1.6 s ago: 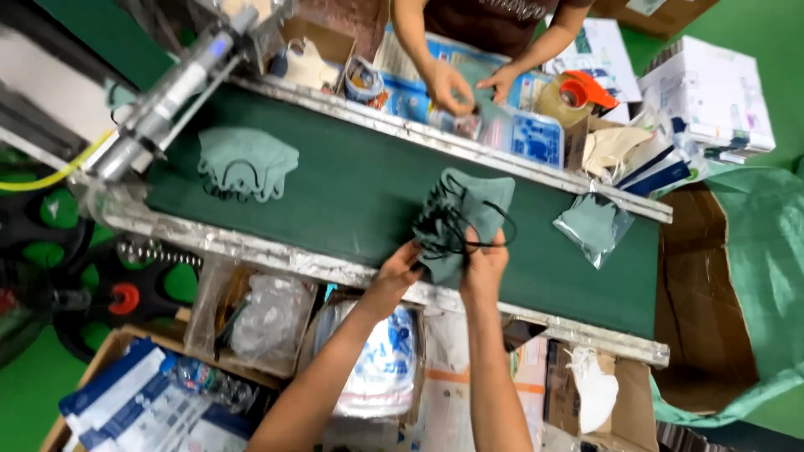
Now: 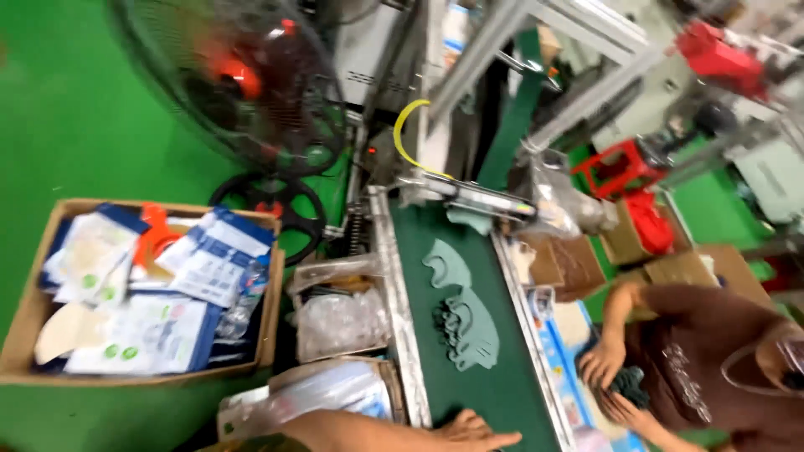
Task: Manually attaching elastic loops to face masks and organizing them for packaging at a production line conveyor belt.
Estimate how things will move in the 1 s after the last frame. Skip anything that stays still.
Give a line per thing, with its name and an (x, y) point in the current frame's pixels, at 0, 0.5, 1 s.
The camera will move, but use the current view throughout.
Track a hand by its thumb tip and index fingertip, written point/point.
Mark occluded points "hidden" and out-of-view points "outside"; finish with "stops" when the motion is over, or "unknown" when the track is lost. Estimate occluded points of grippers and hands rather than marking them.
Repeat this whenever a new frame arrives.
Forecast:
left hand: outside/(514, 421) (462, 433)/(506, 391) (366, 428)/(393, 327)

